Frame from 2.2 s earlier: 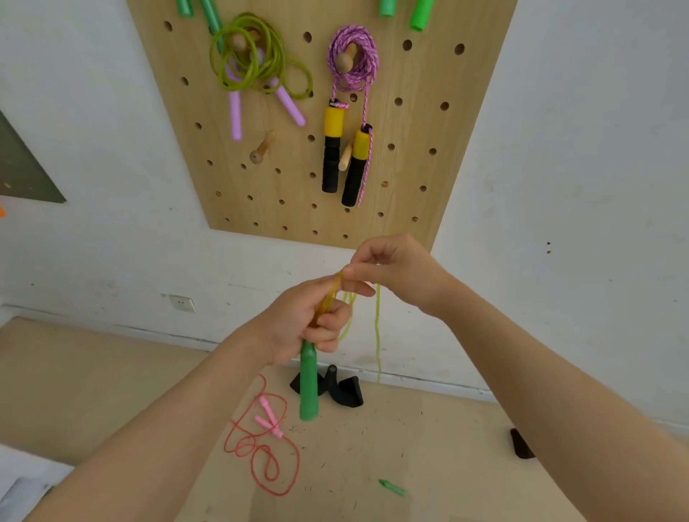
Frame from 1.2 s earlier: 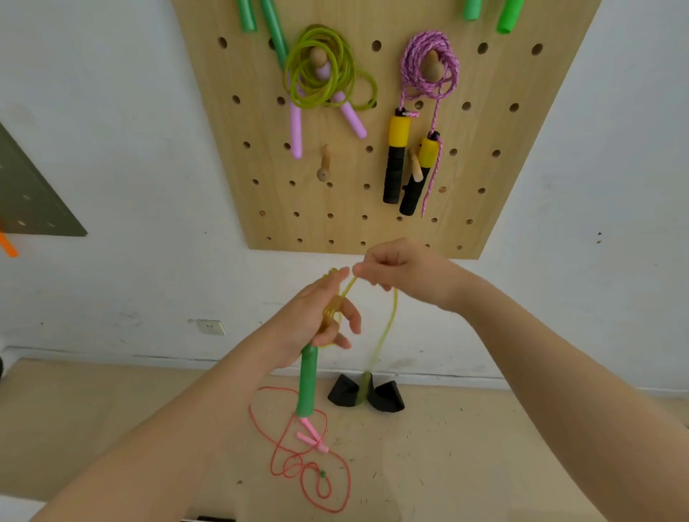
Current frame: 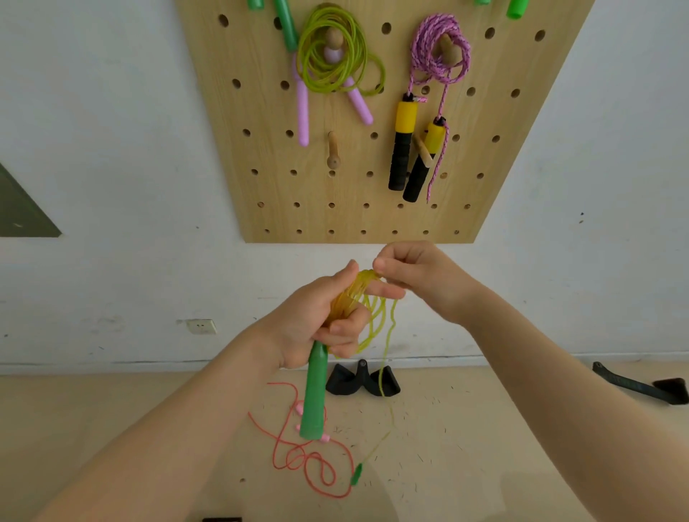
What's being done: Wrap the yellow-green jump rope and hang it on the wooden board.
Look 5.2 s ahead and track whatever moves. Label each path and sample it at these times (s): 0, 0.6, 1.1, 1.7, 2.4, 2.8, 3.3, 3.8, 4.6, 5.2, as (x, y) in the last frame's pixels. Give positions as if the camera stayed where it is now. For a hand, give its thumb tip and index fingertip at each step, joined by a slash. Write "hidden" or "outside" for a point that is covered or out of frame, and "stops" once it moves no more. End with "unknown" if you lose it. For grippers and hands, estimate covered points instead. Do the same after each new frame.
yellow-green jump rope with green handles: (353, 303) (316, 303) (350, 296) (332, 314) (317, 296) (363, 320) (315, 288) (329, 327) (378, 254) (370, 160)
left hand: (363, 259)/(403, 295) (329, 276)/(346, 267) (351, 255)/(409, 291) (342, 275)/(370, 312) (329, 264)/(336, 242) (369, 277)/(423, 319) (321, 249)/(336, 232) (353, 273)/(352, 342) (369, 203)/(375, 241) (363, 149)/(364, 128)
right hand: (362, 263)/(377, 277) (339, 313)/(340, 324) (362, 261)/(368, 283) (344, 286)/(356, 296) (337, 329)/(346, 337) (369, 266)/(375, 278) (343, 342)/(339, 334) (342, 331)/(375, 306) (376, 244)/(365, 206) (374, 163)/(366, 151)

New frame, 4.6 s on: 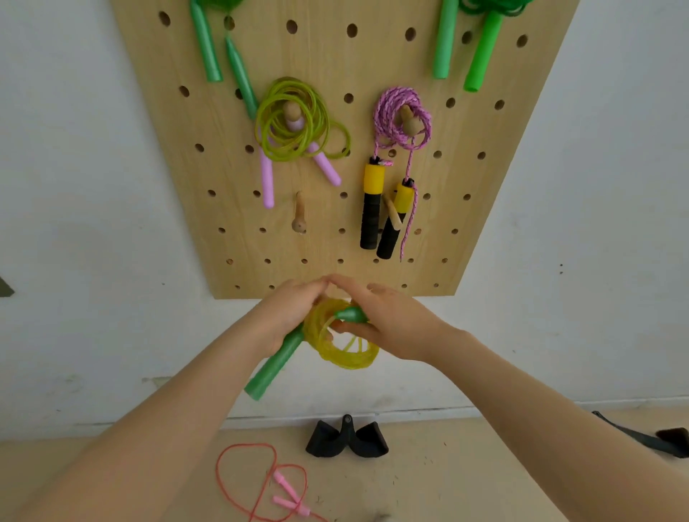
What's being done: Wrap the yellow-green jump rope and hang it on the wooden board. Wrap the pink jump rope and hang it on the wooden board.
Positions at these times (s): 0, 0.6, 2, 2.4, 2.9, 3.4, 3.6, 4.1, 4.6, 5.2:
yellow-green jump rope with green handles: (338, 334) (331, 228) outside outside outside outside outside hidden hidden hidden
left hand: (331, 275)/(337, 314) (326, 215)/(326, 195) outside outside outside outside outside (197, 290)/(201, 276) (255, 495)/(257, 488) outside
right hand: (336, 321)/(326, 278) (337, 230)/(330, 216) outside outside outside outside outside (219, 287)/(216, 290) (301, 441)/(302, 446) (315, 512)/(316, 503)

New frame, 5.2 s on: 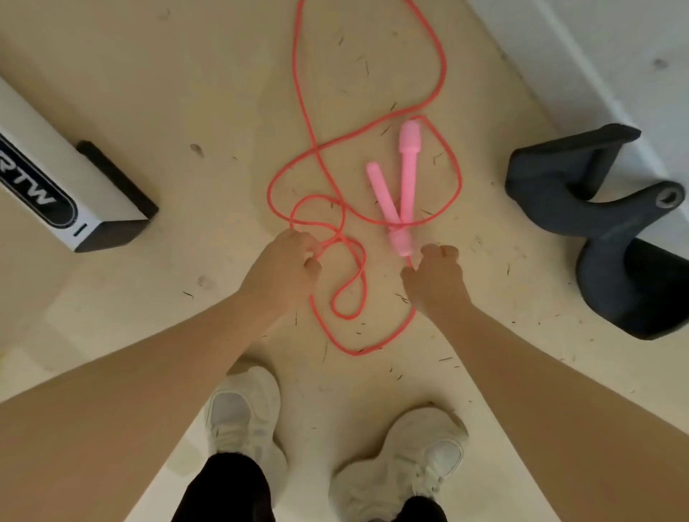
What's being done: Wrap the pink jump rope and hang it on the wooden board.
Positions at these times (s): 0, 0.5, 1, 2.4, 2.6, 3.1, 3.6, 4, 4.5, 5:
right hand: (411, 271)/(422, 256) (408, 248)/(411, 247) unknown

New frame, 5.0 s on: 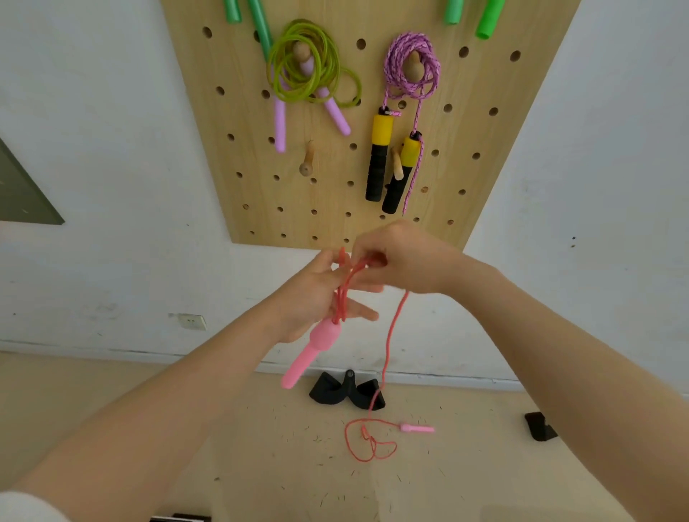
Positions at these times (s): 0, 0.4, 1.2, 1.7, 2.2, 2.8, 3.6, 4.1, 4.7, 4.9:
pink jump rope with pink handles: (341, 301) (345, 275) (261, 277) (311, 315) (361, 296) (334, 267) (420, 342) (329, 311) (410, 328) (405, 314)
left hand: (358, 264)/(362, 267) (333, 220)/(359, 242) (263, 246)/(263, 217) (312, 298)/(328, 298) (352, 263)/(361, 282) (314, 241)/(322, 244) (425, 297)/(431, 335) (333, 272)/(345, 271) (408, 286)/(452, 310) (404, 271)/(454, 288)
right hand: (348, 277)/(353, 277) (372, 205)/(374, 242) (320, 337)/(325, 349) (323, 256)/(336, 276) (374, 225)/(387, 250) (406, 323)/(421, 332) (433, 319)/(457, 309) (419, 365)/(425, 368) (424, 296)/(449, 294) (429, 273)/(446, 294)

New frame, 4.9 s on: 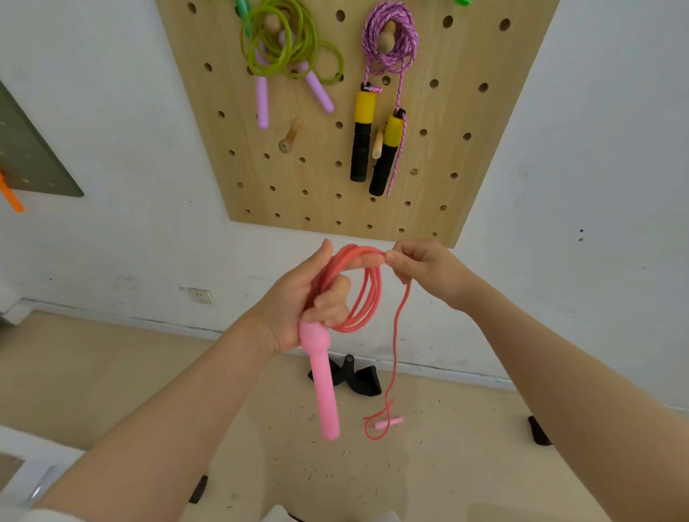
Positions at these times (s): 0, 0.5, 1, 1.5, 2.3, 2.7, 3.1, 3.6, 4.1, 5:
pink jump rope with pink handles: (347, 288) (285, 255) (353, 293) (357, 277) (322, 279) (333, 280) (317, 255) (276, 250) (308, 282) (349, 299)
left hand: (339, 243)/(390, 263) (284, 224)/(294, 216) (372, 271)/(384, 291) (344, 229)/(343, 259) (328, 248)/(339, 264) (341, 250)/(364, 254) (339, 252)/(363, 261) (301, 236)/(304, 255) (307, 258)/(324, 272) (341, 270)/(354, 291)
right hand: (380, 250)/(397, 273) (360, 327)/(353, 339) (368, 279)/(385, 276) (386, 245)/(401, 270) (369, 278)/(366, 293) (379, 270)/(372, 281) (358, 302)/(370, 327) (383, 302)/(404, 315) (386, 275)/(392, 299) (376, 237)/(379, 261)

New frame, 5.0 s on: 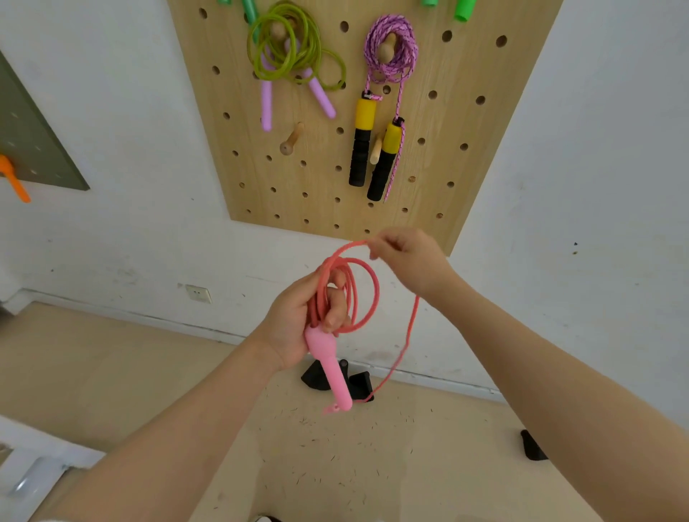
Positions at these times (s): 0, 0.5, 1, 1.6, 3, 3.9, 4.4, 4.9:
pink jump rope with pink handles: (338, 297) (336, 301) (360, 304) (316, 273) (291, 259) (302, 249) (246, 213) (232, 237)
left hand: (331, 268)/(342, 289) (345, 276)/(353, 291) (377, 287)/(373, 301) (337, 262)/(346, 258) (271, 216)/(286, 229) (300, 221)/(294, 244) (275, 208)/(274, 200) (260, 235)/(254, 253)
right hand: (367, 238)/(370, 262) (346, 252)/(364, 265) (365, 216)/(371, 265) (347, 332)/(346, 346) (353, 314)/(343, 323) (326, 210)/(331, 241) (258, 295)/(253, 292) (239, 235)/(244, 232)

